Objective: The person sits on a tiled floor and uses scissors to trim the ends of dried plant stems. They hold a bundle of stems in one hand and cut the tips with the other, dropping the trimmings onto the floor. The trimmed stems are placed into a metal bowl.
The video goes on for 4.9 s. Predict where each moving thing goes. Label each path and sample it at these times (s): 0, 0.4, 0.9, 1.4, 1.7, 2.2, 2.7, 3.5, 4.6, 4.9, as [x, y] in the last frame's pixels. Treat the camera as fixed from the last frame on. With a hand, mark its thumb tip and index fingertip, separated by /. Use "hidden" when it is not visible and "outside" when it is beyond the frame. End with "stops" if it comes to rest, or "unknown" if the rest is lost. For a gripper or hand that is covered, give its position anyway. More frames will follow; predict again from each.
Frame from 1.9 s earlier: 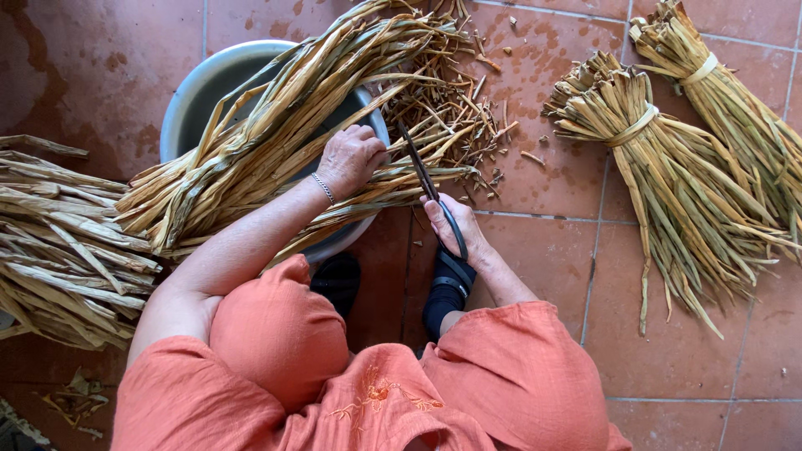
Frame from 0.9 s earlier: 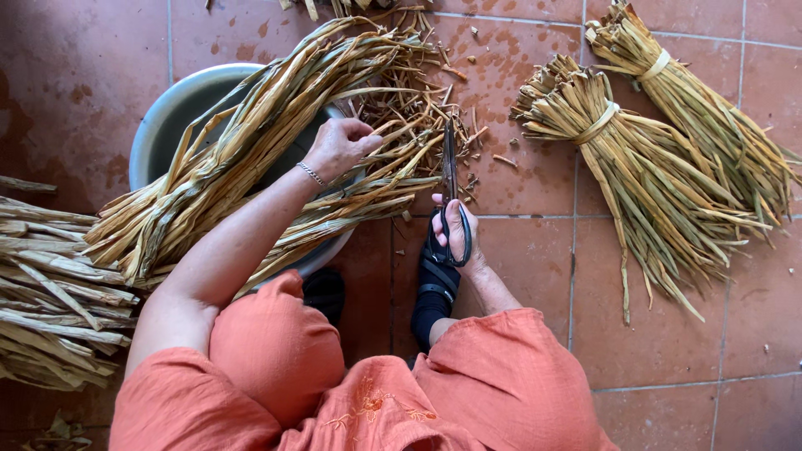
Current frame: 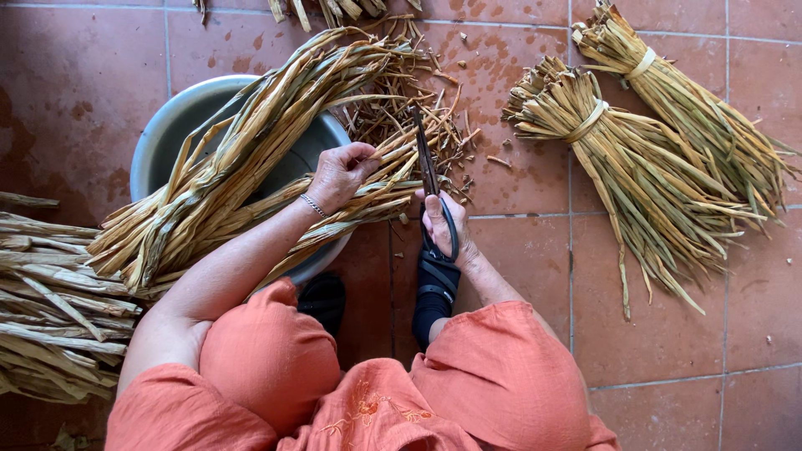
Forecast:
black-handled metal scissors: [432, 190] [450, 188] [460, 184] [463, 187] [487, 183] [411, 200] [420, 192] [415, 204] [446, 187] [444, 191]
thin dried plant stem: [353, 168] [353, 161] [366, 189] hidden hidden hidden hidden hidden hidden hidden
thin dried plant stem: hidden hidden hidden [296, 120] [295, 123] [325, 151] [334, 163] hidden hidden hidden
thin dried plant stem: hidden hidden hidden hidden hidden hidden hidden [288, 121] [330, 163] hidden
left hand: [377, 162]/[376, 156] [369, 159]/[369, 155] [379, 182]/[373, 154] [327, 123]/[316, 111] [313, 119]/[310, 113] [342, 144]/[342, 146] [357, 159]/[355, 162] [301, 123]/[296, 115] [347, 165]/[343, 157] [306, 107]/[294, 96]
right hand: [431, 198]/[417, 195] [454, 193]/[440, 185] [460, 184]/[442, 189] [464, 193]/[445, 193] [484, 196]/[468, 181] [417, 209]/[406, 191] [416, 202]/[409, 200] [413, 211]/[407, 217] [449, 191]/[428, 196] [446, 196]/[428, 200]

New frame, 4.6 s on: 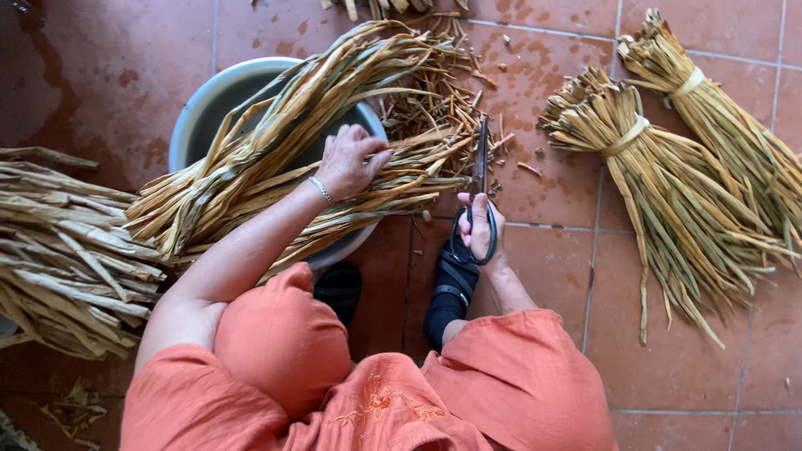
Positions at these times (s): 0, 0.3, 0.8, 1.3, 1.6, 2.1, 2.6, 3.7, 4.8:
black-handled metal scissors: [480, 192] [477, 196] [469, 196] [456, 194] [459, 188] [470, 186] [481, 184] [459, 199] [466, 197]
curved dried plant stem: hidden [319, 100] [343, 113] [368, 136] [372, 147] [372, 136] [372, 147] hidden hidden
left hand: [382, 159]/[379, 150] [349, 97]/[339, 85] [356, 114]/[355, 103] [387, 141]/[387, 133] [391, 152]/[390, 146] [393, 140]/[391, 132] [388, 153]/[393, 152] [346, 128]/[342, 122] [378, 109]/[375, 92]
right hand: [484, 196]/[460, 199] [480, 201]/[459, 202] [469, 207]/[455, 197] [460, 201]/[444, 189] [462, 195]/[445, 190] [478, 196]/[456, 191] [493, 193]/[467, 180] [457, 213]/[447, 194] [464, 205]/[453, 204]

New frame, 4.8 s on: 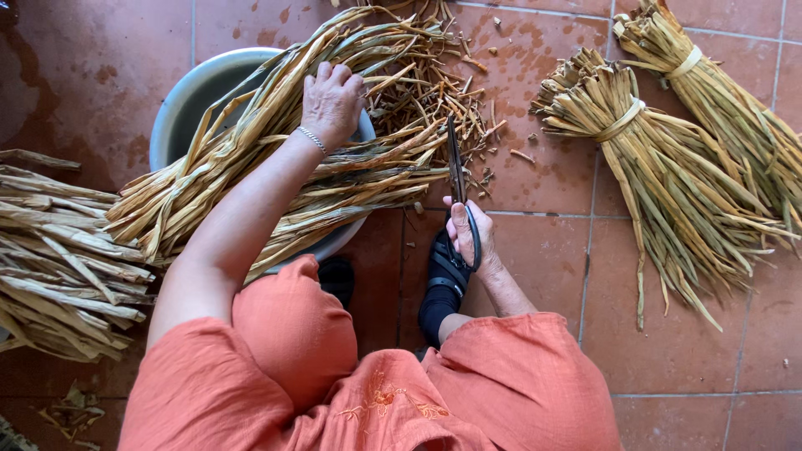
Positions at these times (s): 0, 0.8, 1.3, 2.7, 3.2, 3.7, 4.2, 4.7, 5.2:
black-handled metal scissors: [459, 197] [469, 184] [486, 184] [458, 187] [473, 188] [462, 193] [449, 191] [455, 189] [455, 182]
thin dried plant stem: [336, 98] [360, 132] [370, 163] hidden hidden hidden hidden hidden hidden
left hand: [364, 106]/[360, 90] [376, 134]/[369, 130] [388, 176]/[382, 157] [371, 146]/[370, 143] [364, 109]/[362, 108] [369, 95]/[366, 93] [384, 150]/[382, 145] [374, 134]/[369, 127] [293, 50]/[282, 35]
right hand: [457, 205]/[445, 203] [479, 194]/[459, 180] [488, 190]/[467, 188] [463, 195]/[445, 190] [474, 196]/[455, 195] [469, 202]/[454, 191] [452, 200]/[439, 189] [453, 197]/[440, 199] [453, 190]/[441, 193]

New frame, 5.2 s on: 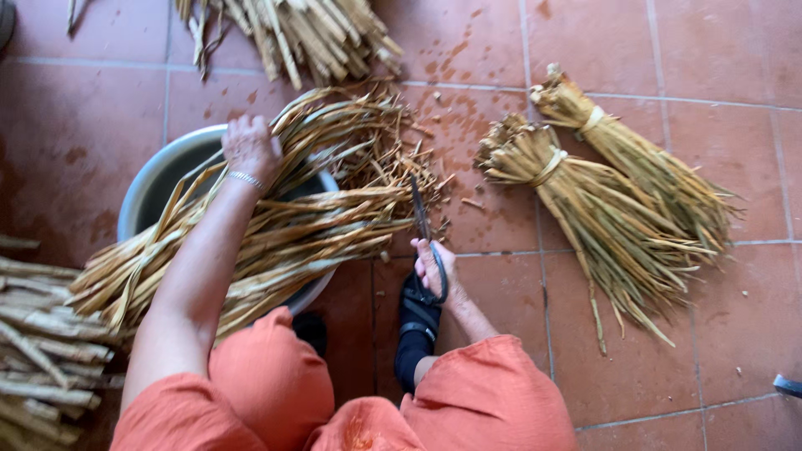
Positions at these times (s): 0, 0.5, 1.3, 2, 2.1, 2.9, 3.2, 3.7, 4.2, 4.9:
black-handled metal scissors: [424, 236] [422, 235] [454, 211] [367, 222] [349, 231] [328, 236] [334, 232] [369, 216] [392, 203] [397, 201]
thick golden dried stem: [257, 148] [270, 126] [264, 143] [267, 112] [261, 118] [268, 134] [287, 143] [277, 146] [288, 151] [296, 159]
left hand: [273, 140]/[263, 129] [279, 128]/[271, 126] [281, 156]/[282, 154] [280, 142]/[274, 131] [278, 143]/[278, 134] [290, 146]/[279, 126] [305, 166]/[294, 138] [288, 136]/[288, 138] [293, 152]/[297, 152] [297, 163]/[301, 159]
right hand: [423, 241]/[413, 247] [419, 241]/[409, 245] [450, 229]/[448, 211] [378, 230]/[346, 232] [359, 239]/[333, 244] [339, 246]/[311, 242] [340, 241]/[317, 236] [378, 226]/[346, 219] [413, 219]/[374, 198] [414, 222]/[377, 200]

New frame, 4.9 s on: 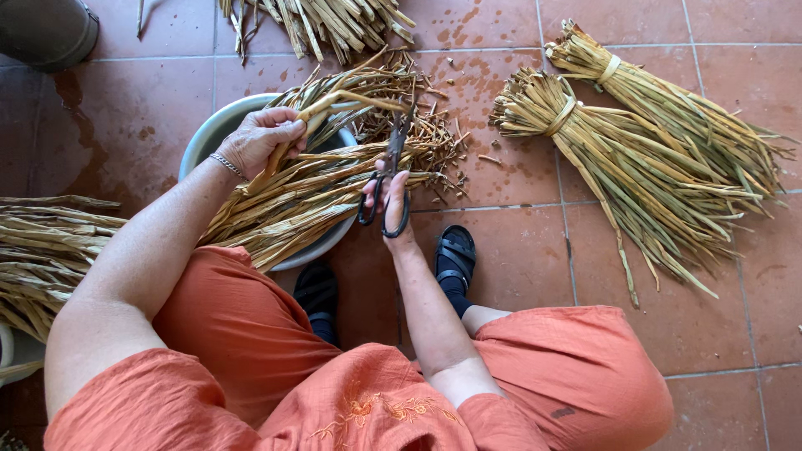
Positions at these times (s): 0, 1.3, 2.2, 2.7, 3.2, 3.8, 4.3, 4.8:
black-handled metal scissors: [392, 159] [415, 162] [362, 177] [369, 176] [383, 173] [359, 184] [359, 188] [355, 181]
thick golden dried stem: [298, 121] [336, 164] hidden hidden hidden hidden hidden hidden
thin dried plant stem: hidden hidden [273, 129] [301, 145] [303, 147] [313, 157] hidden hidden
bent dried plant stem: hidden hidden hidden hidden hidden hidden [298, 135] [283, 120]
left hand: [299, 125]/[303, 122] [350, 182]/[349, 154] [280, 124]/[282, 121] [299, 146]/[301, 141] [304, 148]/[305, 148] [319, 158]/[319, 158] [299, 136]/[307, 135] [285, 122]/[279, 122]
right hand: [407, 174]/[377, 163] [413, 167]/[395, 171] [360, 181]/[351, 182] [370, 176]/[363, 195] [377, 180]/[367, 179] [350, 191]/[354, 203] [363, 181]/[350, 206] [360, 178]/[345, 195]

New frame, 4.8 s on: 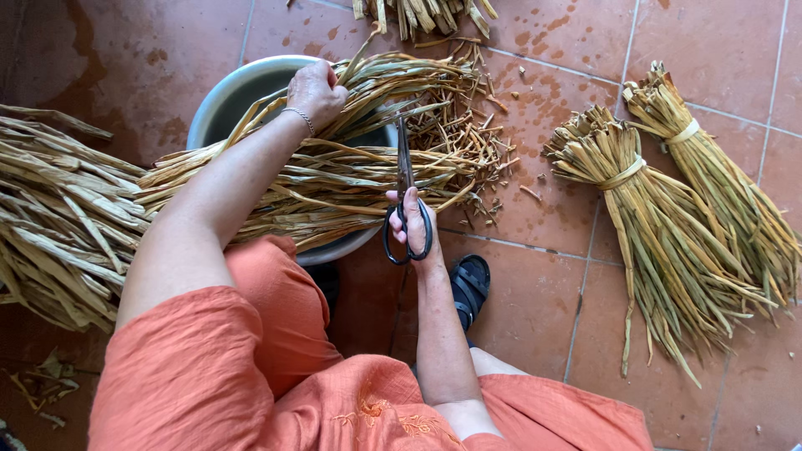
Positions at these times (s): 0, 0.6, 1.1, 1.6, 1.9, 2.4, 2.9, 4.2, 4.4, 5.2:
black-handled metal scissors: [406, 188] [414, 186] [415, 186] [420, 185] [421, 185] [442, 186] [457, 190] [449, 191] [434, 194] [424, 191]
bent dried plant stem: [338, 85] [358, 94] [345, 73] [356, 81] [362, 97] [384, 125] [392, 125] [381, 117] [379, 116] [385, 167]
left hand: [340, 88]/[332, 85] [369, 102]/[366, 97] [353, 73]/[360, 79] [379, 98]/[388, 68] [379, 122]/[402, 99] [399, 142]/[405, 140] [403, 136]/[404, 137] [391, 125]/[390, 126] [393, 119]/[392, 117] [384, 181]/[408, 170]
right hand: [414, 190]/[388, 196] [418, 198]/[399, 182] [420, 197]/[400, 182] [425, 198]/[405, 181] [431, 201]/[409, 177] [443, 198]/[420, 183] [464, 201]/[436, 189] [450, 206]/[431, 189] [438, 205]/[420, 191] [425, 197]/[406, 198]

